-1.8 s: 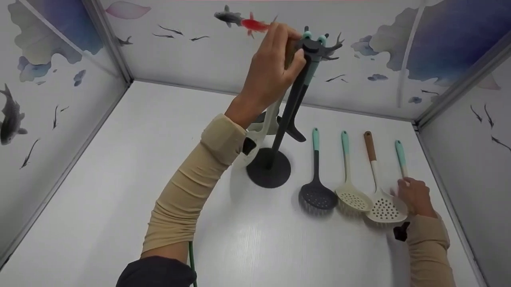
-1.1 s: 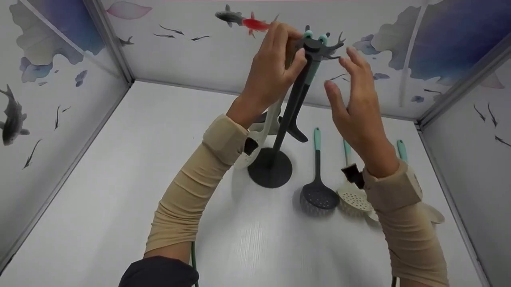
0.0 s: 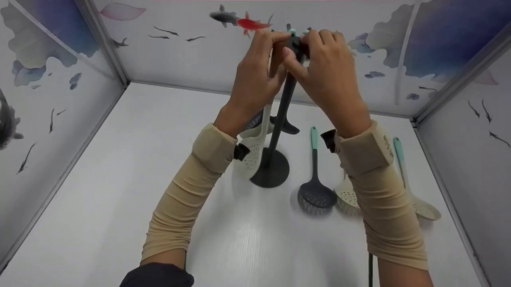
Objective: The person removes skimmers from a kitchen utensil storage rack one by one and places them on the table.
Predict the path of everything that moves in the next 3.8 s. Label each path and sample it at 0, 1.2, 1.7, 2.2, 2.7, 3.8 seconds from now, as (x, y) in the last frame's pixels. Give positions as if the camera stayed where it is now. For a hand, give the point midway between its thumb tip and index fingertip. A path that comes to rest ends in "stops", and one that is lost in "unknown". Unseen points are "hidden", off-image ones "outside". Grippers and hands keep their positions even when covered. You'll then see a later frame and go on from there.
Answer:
white skimmer with wooden handle: (265, 120) (275, 119) (275, 118) (256, 117) (228, 131) (225, 147)
left hand: (293, 50) (281, 118) (281, 124) (262, 123) (233, 133) (235, 157)

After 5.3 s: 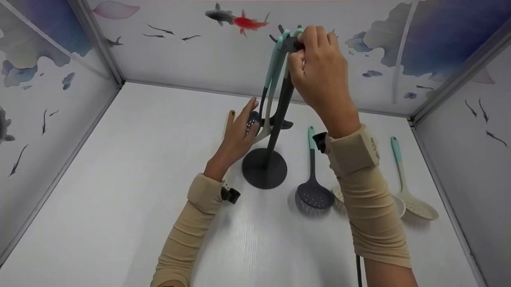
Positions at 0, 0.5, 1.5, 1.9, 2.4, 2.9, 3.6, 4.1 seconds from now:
black skimmer with teal handle: (263, 94) (263, 95) (248, 101) (232, 105) (201, 119) (190, 134) (191, 145) (193, 145)
left hand: (260, 111) (263, 112) (249, 114) (236, 120) (206, 130) (196, 140) (199, 152) (203, 157)

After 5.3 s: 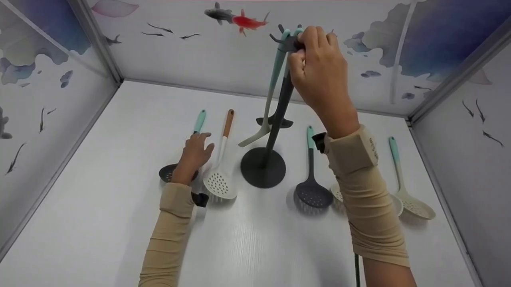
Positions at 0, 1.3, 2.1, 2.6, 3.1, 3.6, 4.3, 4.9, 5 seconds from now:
cream skimmer with teal handle: (269, 97) (256, 100) (250, 103) (259, 112) (263, 113) (242, 108) (151, 118) (137, 130) (143, 133)
black utensil rack with hooks: (280, 111) (281, 111) (285, 110) (285, 111) (289, 111) stops
left hand: (216, 140) (257, 119) (248, 126) (260, 133) (264, 131) (247, 125) (160, 130) (144, 141) (147, 145)
right hand: (303, 51) (300, 46) (316, 47) (303, 53) (315, 54) stops

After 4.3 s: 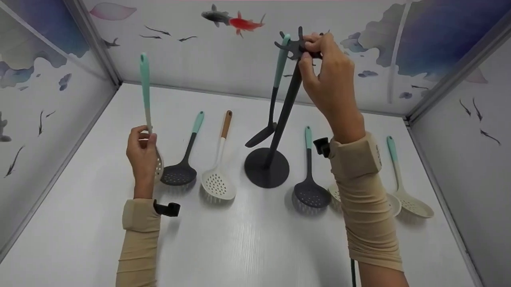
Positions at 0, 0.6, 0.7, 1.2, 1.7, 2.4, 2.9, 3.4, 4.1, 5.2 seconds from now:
cream skimmer with teal handle: (148, 120) (134, 131) (141, 135) (153, 149) stops
black skimmer with teal handle: (274, 96) (274, 96) (274, 96) (274, 96) (274, 96) (274, 96) (274, 96) (274, 103) (254, 108) (240, 104)
left hand: (158, 132) (142, 143) (145, 147) (161, 153) (168, 153) (211, 124) (260, 116) (278, 122) (257, 123) (245, 119)
right hand: (310, 54) (309, 53) (310, 54) (309, 55) (310, 54) (305, 54) (304, 54) (317, 55) (299, 57) (311, 55)

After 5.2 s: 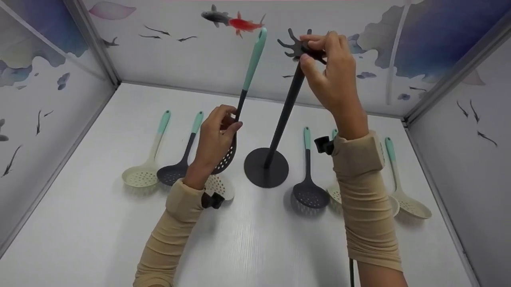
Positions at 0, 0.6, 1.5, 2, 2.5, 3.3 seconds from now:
black skimmer with teal handle: (241, 102) (192, 105) (111, 110) (106, 130) (118, 136) hidden
left hand: (245, 119) (198, 119) (121, 121) (115, 139) (128, 143) unknown

